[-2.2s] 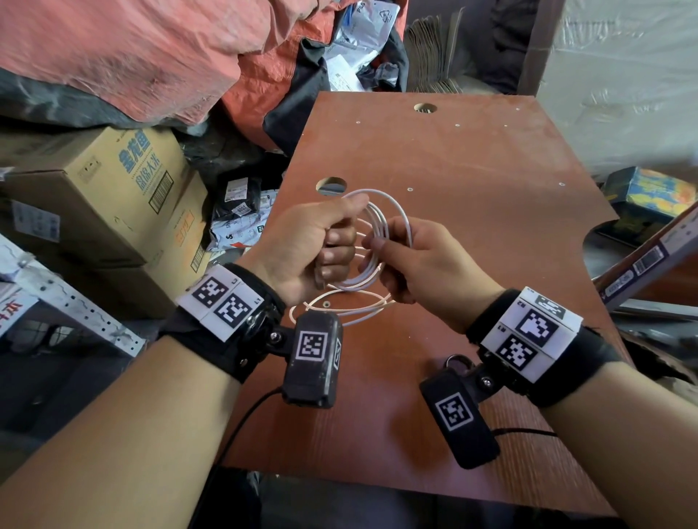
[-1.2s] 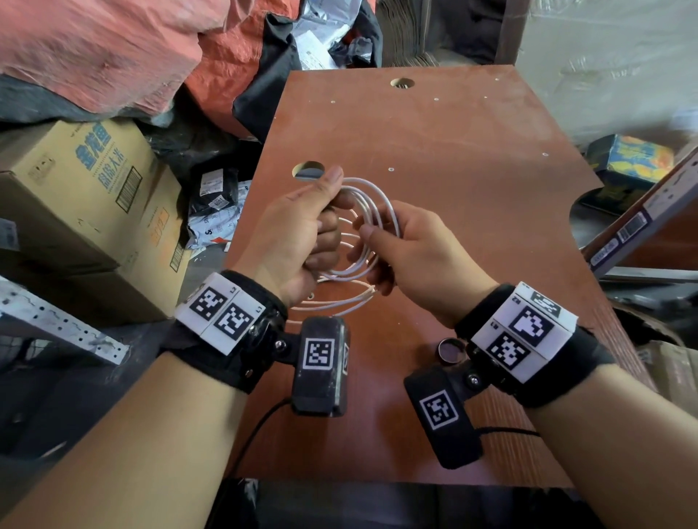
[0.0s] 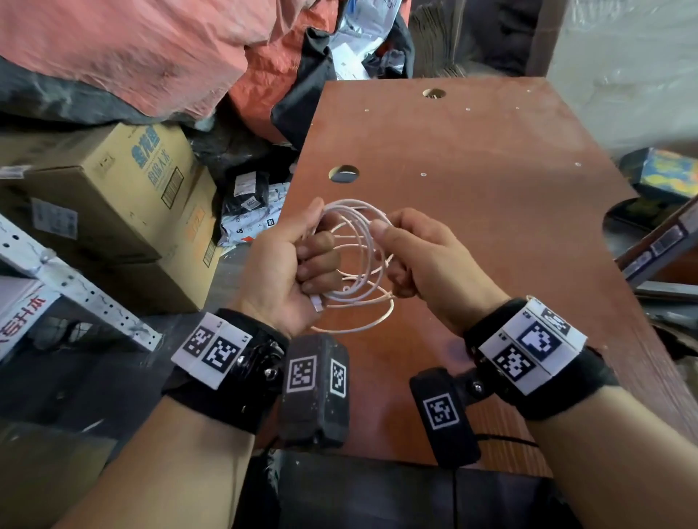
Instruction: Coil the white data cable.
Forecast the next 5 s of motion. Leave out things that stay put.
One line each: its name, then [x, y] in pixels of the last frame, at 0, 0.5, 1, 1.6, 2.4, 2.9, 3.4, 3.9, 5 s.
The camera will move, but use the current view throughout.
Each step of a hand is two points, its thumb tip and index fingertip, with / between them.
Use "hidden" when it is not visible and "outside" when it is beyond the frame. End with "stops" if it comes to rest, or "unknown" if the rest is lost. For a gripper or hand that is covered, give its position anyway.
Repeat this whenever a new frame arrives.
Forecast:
white data cable: [356, 257] [366, 262] [364, 257] [349, 252] [353, 261] [353, 259] [362, 270] [368, 251] [371, 231]
left hand: [318, 200]/[330, 223] [344, 214]/[339, 244] [334, 206]/[320, 234] [292, 171]/[302, 218] [318, 159]/[322, 211] [358, 187]/[351, 227] [374, 200]/[363, 246] [377, 183]/[359, 228] [347, 182]/[311, 204]
right hand: [375, 225]/[376, 247] [418, 200]/[410, 220] [414, 209]/[405, 226] [382, 264]/[385, 289] [368, 286]/[386, 300] [353, 274]/[374, 292] [373, 272]/[369, 280] [384, 248]/[387, 254] [403, 233]/[402, 235]

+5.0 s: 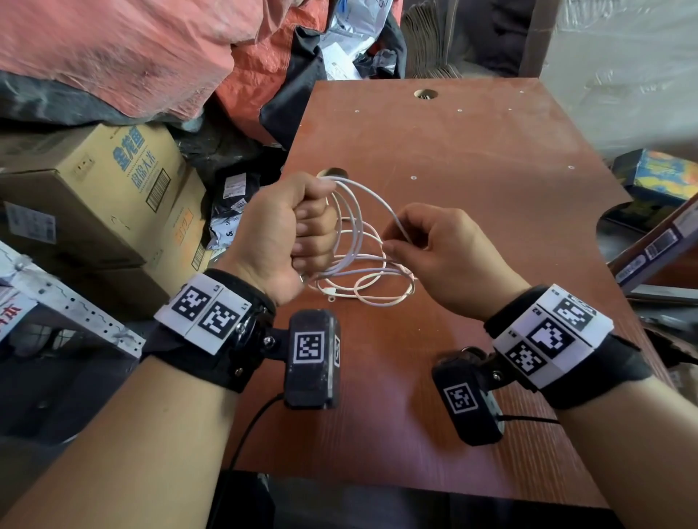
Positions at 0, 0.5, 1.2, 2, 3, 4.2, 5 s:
white data cable: [353, 240] [358, 233] [361, 233] [364, 238] [351, 229] [374, 267] [355, 255]
left hand: [327, 189]/[287, 212] [320, 162]/[295, 205] [320, 159]/[282, 194] [320, 152]/[288, 202] [285, 144]/[310, 187] [379, 181]/[365, 220] [325, 157]/[330, 188]
right hand: [388, 241]/[388, 244] [399, 232]/[395, 233] [397, 226]/[390, 241] [399, 225]/[406, 252] [377, 262]/[367, 259] [370, 253]/[378, 247] [378, 248]/[392, 271]

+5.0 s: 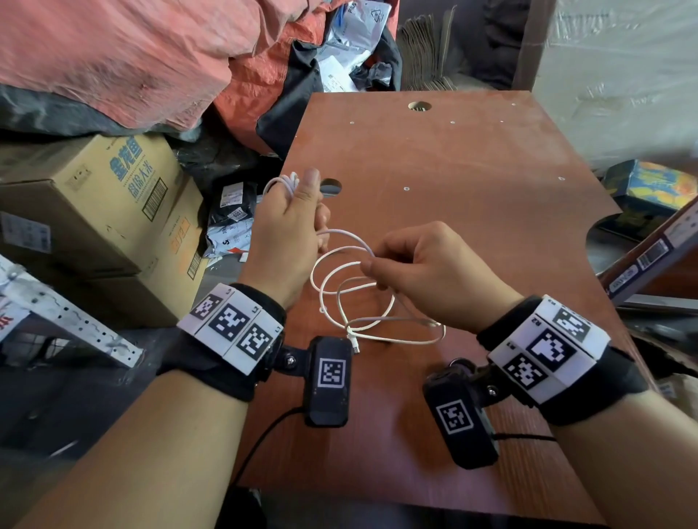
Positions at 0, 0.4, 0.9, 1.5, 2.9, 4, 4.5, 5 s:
white data cable: [344, 267] [352, 256] [357, 258] [342, 247] [331, 232] [330, 233] [326, 246] [339, 262]
left hand: [313, 171]/[319, 201] [348, 199]/[356, 241] [350, 216]/[313, 233] [317, 211]/[275, 217] [278, 159]/[254, 207] [276, 167]/[256, 217] [303, 173]/[295, 216] [350, 188]/[369, 235]
right hand: [366, 260]/[380, 284] [366, 238]/[374, 260] [386, 232]/[384, 244] [388, 229]/[384, 243] [384, 250]/[389, 259] [366, 275]/[353, 270] [358, 276]/[348, 269] [354, 278]/[347, 274]

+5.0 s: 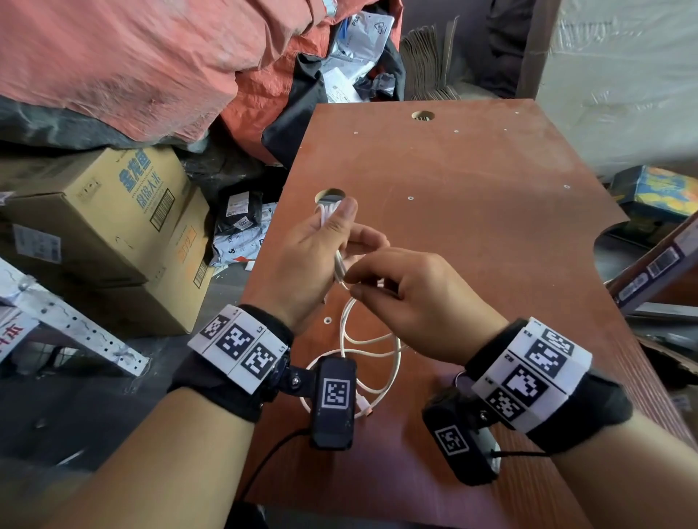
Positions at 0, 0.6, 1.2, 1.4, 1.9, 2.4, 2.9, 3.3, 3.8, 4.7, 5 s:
white data cable: [342, 275] [351, 280] [348, 265] [344, 258] [352, 269] [338, 252] [319, 241] [326, 245] [321, 245] [327, 253] [336, 261]
left hand: [353, 202]/[372, 248] [365, 209]/[364, 248] [353, 210]/[331, 242] [358, 242]/[325, 239] [361, 226]/[317, 245] [301, 187]/[261, 225] [269, 181]/[249, 220] [274, 178]/[277, 210] [267, 170]/[284, 211] [302, 190]/[334, 203] [336, 199]/[343, 221]
right hand: [357, 291]/[350, 286] [367, 273]/[368, 269] [376, 252]/[385, 254] [382, 253]/[393, 254] [383, 243]/[389, 256] [378, 260]/[384, 266] [377, 278]/[383, 290] [370, 283]/[388, 304] [374, 301]/[382, 313] [372, 299]/[376, 309] [371, 292]/[364, 301]

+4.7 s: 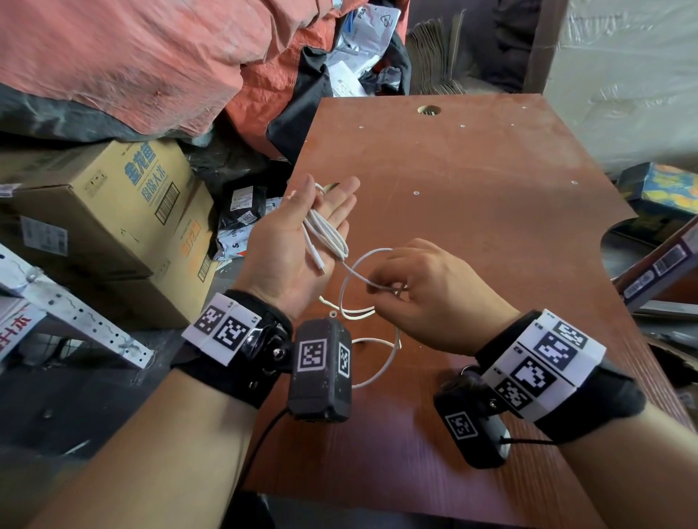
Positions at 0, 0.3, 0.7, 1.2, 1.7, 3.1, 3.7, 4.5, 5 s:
white data cable: [335, 247] [344, 254] [354, 255] [357, 270] [365, 255] [369, 245] [372, 253] [374, 256] [370, 268]
left hand: [310, 183]/[342, 196] [344, 193]/[351, 215] [362, 197]/[367, 226] [365, 201]/[354, 232] [372, 205]/[353, 234] [340, 187]/[336, 250] [352, 203]/[361, 242] [377, 236]/[378, 236] [379, 240]/[393, 252]
right hand: [379, 293]/[382, 303] [378, 285]/[371, 294] [381, 278]/[379, 278] [377, 279]/[384, 267] [364, 279]/[372, 247] [368, 246]/[368, 203] [386, 231]/[384, 245] [382, 241]/[386, 247] [386, 249]/[391, 264]

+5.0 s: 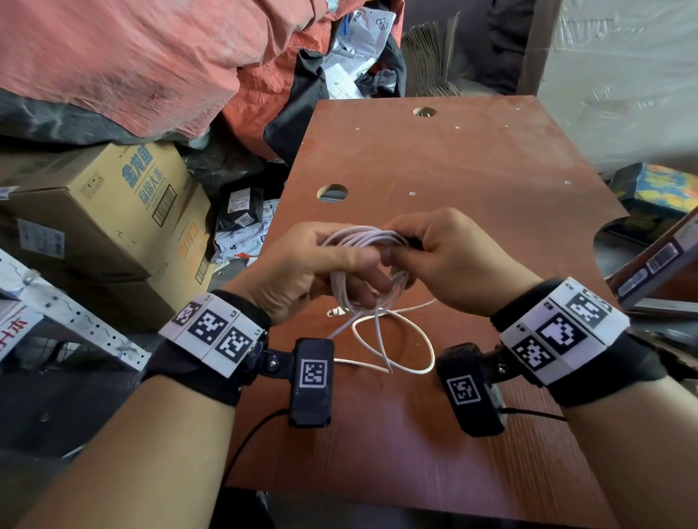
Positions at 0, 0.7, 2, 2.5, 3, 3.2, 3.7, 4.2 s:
white data cable: [366, 266] [374, 268] [336, 245] [338, 242] [333, 239] [332, 239] [326, 234] [324, 234]
left hand: [375, 238]/[388, 251] [387, 234]/[378, 254] [313, 188]/[306, 214] [303, 174]/[282, 220] [291, 168]/[281, 223] [285, 169]/[278, 224] [276, 170]/[271, 227] [282, 178]/[266, 232]
right hand: [382, 248]/[387, 263] [386, 242]/[390, 257] [383, 247]/[436, 262] [400, 262]/[378, 249] [352, 258]/[357, 263] [370, 281]/[369, 284] [357, 285]/[360, 282] [361, 266]/[363, 265]

